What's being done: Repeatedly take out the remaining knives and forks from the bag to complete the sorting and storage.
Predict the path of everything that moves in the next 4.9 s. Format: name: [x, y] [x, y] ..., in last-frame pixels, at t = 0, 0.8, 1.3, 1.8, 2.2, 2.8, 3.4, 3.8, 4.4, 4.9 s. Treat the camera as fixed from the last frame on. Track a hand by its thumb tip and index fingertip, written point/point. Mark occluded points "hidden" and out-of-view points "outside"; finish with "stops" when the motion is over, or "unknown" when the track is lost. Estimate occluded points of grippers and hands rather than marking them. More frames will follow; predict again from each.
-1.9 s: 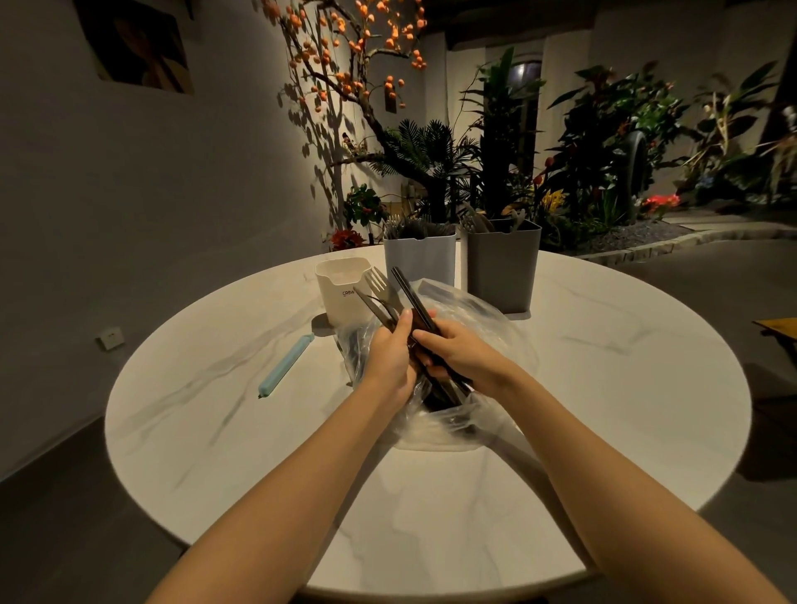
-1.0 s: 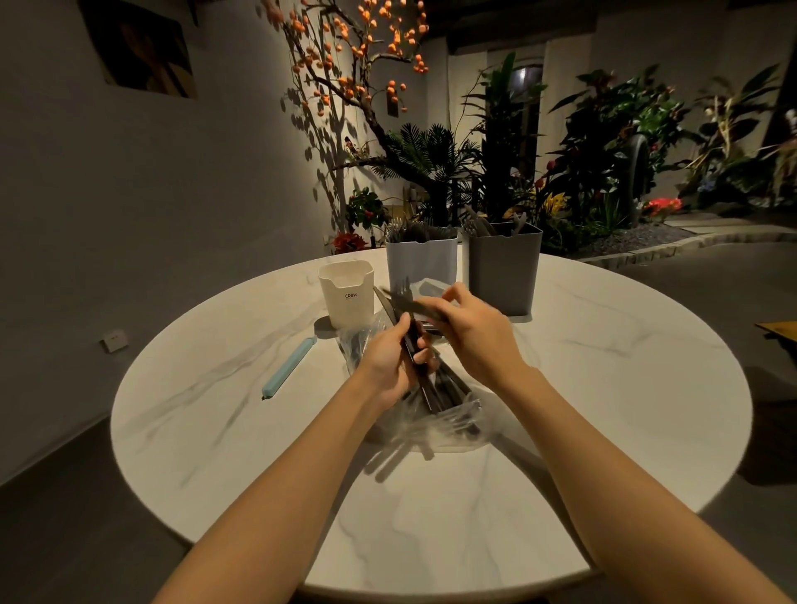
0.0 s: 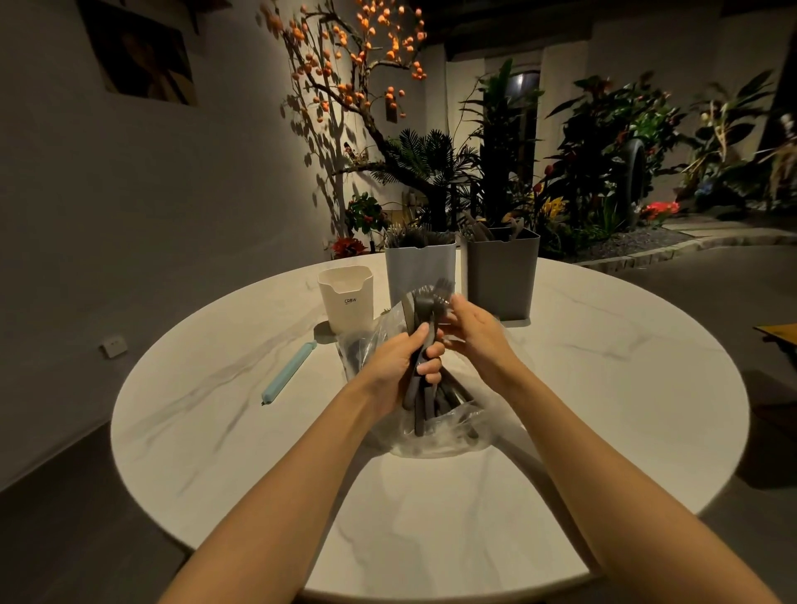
bunch of dark forks: [426, 355] [434, 358] [431, 348] [433, 313] [441, 278] [442, 255] [445, 253] [427, 232] [397, 201] [422, 222]
single gray plastic knife: [415, 367] hidden hidden hidden [459, 248] [517, 217] hidden hidden hidden hidden
left hand: [428, 325]/[448, 339] [431, 323]/[454, 343] [438, 333]/[445, 327] [447, 305]/[453, 312] [444, 254]/[457, 269] [446, 238]/[455, 245] [445, 233]/[456, 248] [423, 209]/[420, 216] [399, 187]/[405, 200] [424, 234]/[419, 240]
right hand: [451, 297]/[427, 311] [443, 307]/[435, 307] [425, 304]/[428, 300] [445, 277]/[448, 272] [463, 241]/[466, 242] [551, 195]/[542, 202] [491, 231]/[495, 237] [454, 212]/[455, 218] [439, 234]/[433, 232] [447, 231]/[441, 227]

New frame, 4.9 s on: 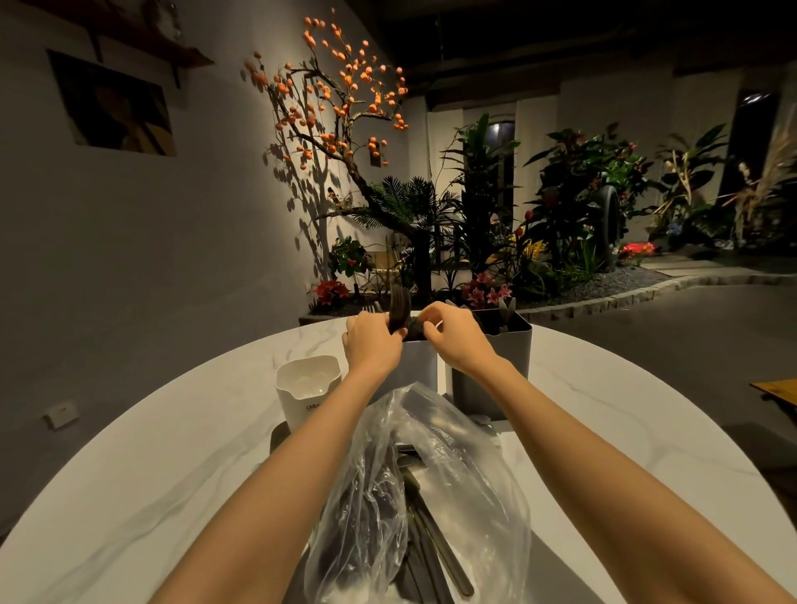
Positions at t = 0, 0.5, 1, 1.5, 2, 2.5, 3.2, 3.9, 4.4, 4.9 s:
clear plastic bag: [420, 498] [420, 498] [420, 498] [420, 512] [420, 521] [427, 501] [421, 494] [421, 500] [428, 513] [432, 520]
left hand: [401, 324]/[396, 328] [406, 327]/[403, 314] [395, 320]/[399, 324] [395, 341]/[405, 365] [384, 402]/[397, 421] [367, 482]/[391, 437] [374, 430]/[406, 431] [367, 441]/[402, 441] [369, 440]/[396, 445] [398, 488]/[401, 448]
right hand: [427, 322]/[420, 315] [425, 336]/[401, 311] [422, 332]/[409, 313] [407, 341]/[408, 351] [399, 408]/[402, 421] [440, 465]/[427, 451] [447, 491]/[448, 459] [424, 473]/[430, 464] [416, 457]/[418, 453] [420, 472]/[406, 455]

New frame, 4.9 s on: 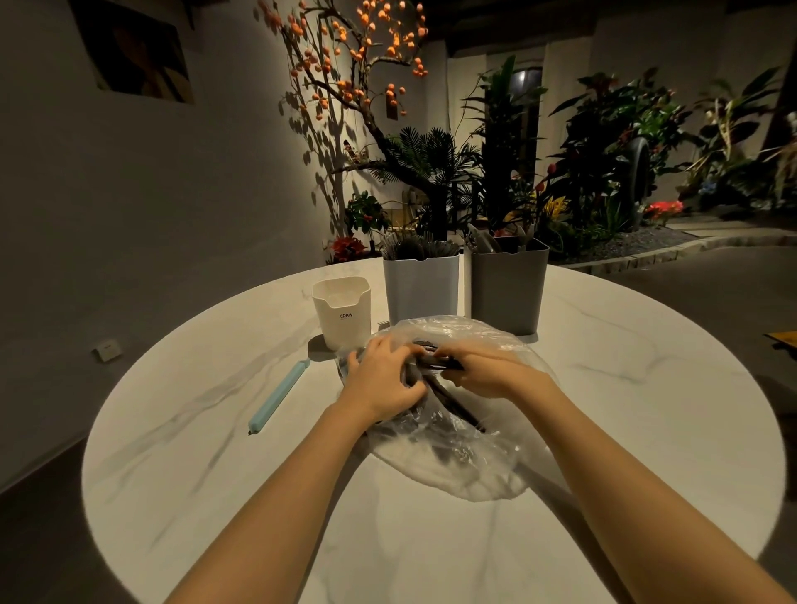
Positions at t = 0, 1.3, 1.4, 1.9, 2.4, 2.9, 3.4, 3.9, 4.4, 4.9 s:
small bunch of dark forks: [436, 360] [430, 359] [433, 359] [433, 355] [438, 337] [450, 311] [468, 319] [469, 319] [479, 318] [488, 327]
small bunch of gray knives: hidden hidden hidden hidden hidden [450, 298] [475, 305] [472, 295] [478, 291] [493, 298]
left hand: [422, 378]/[424, 348] [388, 353]/[413, 344] [381, 339]/[414, 345] [368, 326]/[376, 358] [372, 329]/[396, 353] [412, 342]/[424, 348] [418, 345]/[433, 357] [423, 347]/[434, 344] [445, 372]/[443, 369] [438, 366]/[438, 374]
right hand: [441, 366]/[429, 355] [439, 373]/[431, 372] [436, 373]/[431, 373] [439, 366]/[434, 370] [440, 352]/[432, 355] [436, 316]/[425, 330] [444, 317]/[449, 343] [449, 307]/[455, 342] [473, 298]/[460, 329] [485, 297]/[471, 321]

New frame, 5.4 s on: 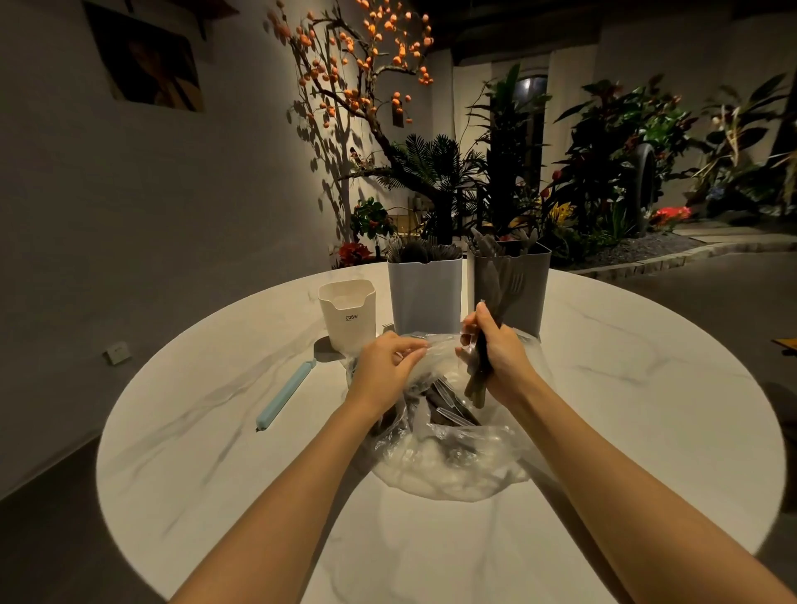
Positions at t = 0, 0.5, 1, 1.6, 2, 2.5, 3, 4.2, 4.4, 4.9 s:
small bunch of dark forks: [487, 326] [484, 330] [473, 332] [477, 332] [463, 340] [444, 350] [453, 346] [464, 326] [467, 326] [454, 336]
small bunch of gray knives: hidden hidden hidden [483, 309] [461, 318] [434, 328] [408, 338] [418, 308] [465, 320] [459, 333]
small clear plastic spoon: [417, 350] [450, 351] [447, 351] [436, 339] [415, 346] [395, 330] hidden hidden [388, 328] [405, 324]
left hand: [422, 346]/[426, 336] [447, 343]/[447, 351] [448, 364]/[453, 358] [425, 338]/[427, 338] [394, 328]/[413, 334] [422, 324]/[429, 336] [397, 325]/[396, 326] [384, 322]/[379, 326] [427, 332]/[423, 340] [426, 319]/[445, 327]
right hand: [476, 304]/[461, 326] [461, 311]/[447, 324] [448, 323]/[437, 338] [449, 324]/[446, 344] [442, 329]/[427, 348] [421, 346]/[416, 372] [429, 354]/[415, 364] [464, 328]/[462, 329] [458, 314]/[438, 321] [453, 321]/[425, 334]

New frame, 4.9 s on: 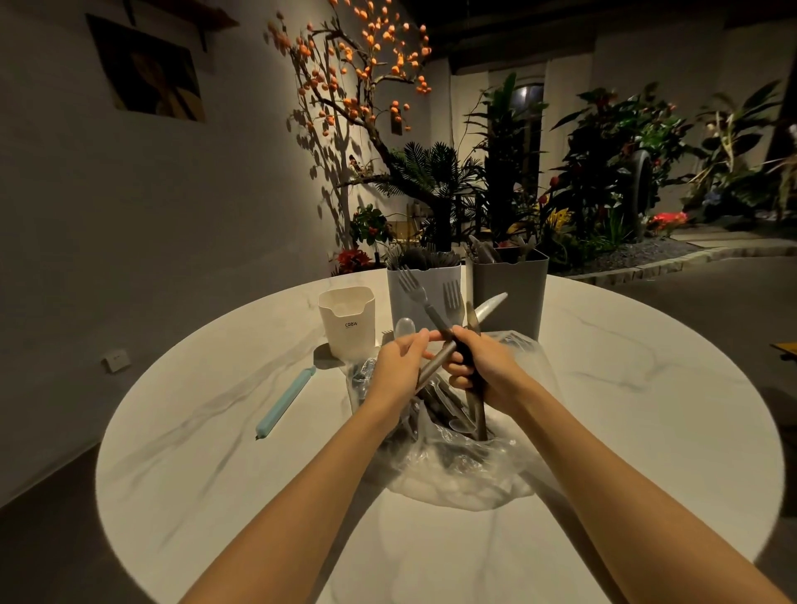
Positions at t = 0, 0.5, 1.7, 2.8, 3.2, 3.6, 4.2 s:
small bunch of dark forks: [453, 342] [451, 339] [441, 311] [457, 289] [464, 272] [463, 270] [452, 263]
small bunch of gray knives: [458, 340] [458, 339] [479, 319] [541, 223] [541, 198] [501, 241] hidden
small clear plastic spoon: [405, 331] [416, 322] [435, 292] [447, 254] [448, 245] [449, 247] [435, 243]
left hand: [425, 326]/[444, 334] [447, 322]/[455, 344] [442, 293]/[452, 309] [457, 257]/[467, 274] [461, 245]/[472, 261] [463, 248]/[471, 263] [456, 241]/[460, 256]
right hand: [452, 328]/[425, 341] [443, 332]/[441, 357] [458, 304]/[459, 335] [525, 206]/[509, 233] [523, 193]/[512, 224] [477, 248]/[493, 253] [468, 242]/[470, 245]

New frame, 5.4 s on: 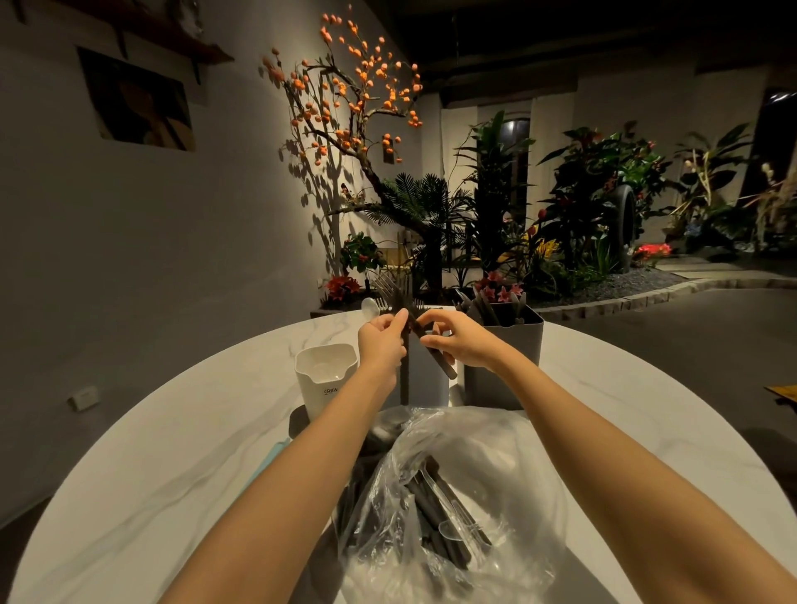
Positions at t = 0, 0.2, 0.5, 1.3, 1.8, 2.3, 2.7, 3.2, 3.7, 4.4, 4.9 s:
small bunch of dark forks: [408, 326] [408, 324] [410, 321] [435, 293] [412, 316] hidden hidden hidden hidden hidden hidden
small clear plastic spoon: [371, 311] [364, 315] [374, 306] [370, 317] [373, 319] [370, 333] [347, 342] hidden hidden hidden hidden
left hand: [402, 312]/[402, 318] [402, 314]/[400, 315] [403, 306]/[401, 303] [389, 326]/[398, 321] [393, 331]/[402, 331] [370, 349]/[389, 351] [321, 340]/[337, 346] [296, 352]/[313, 354] [302, 342]/[317, 349] [368, 368]/[387, 398] [405, 430]/[411, 444]
right hand: [420, 337]/[413, 325] [413, 339]/[412, 328] [405, 330]/[407, 340] [416, 314]/[425, 312] [414, 311]/[409, 321] [369, 321]/[366, 320] [357, 315]/[355, 316] [346, 349]/[334, 353] [337, 338]/[336, 335] [393, 368]/[393, 373] [428, 421]/[424, 442]

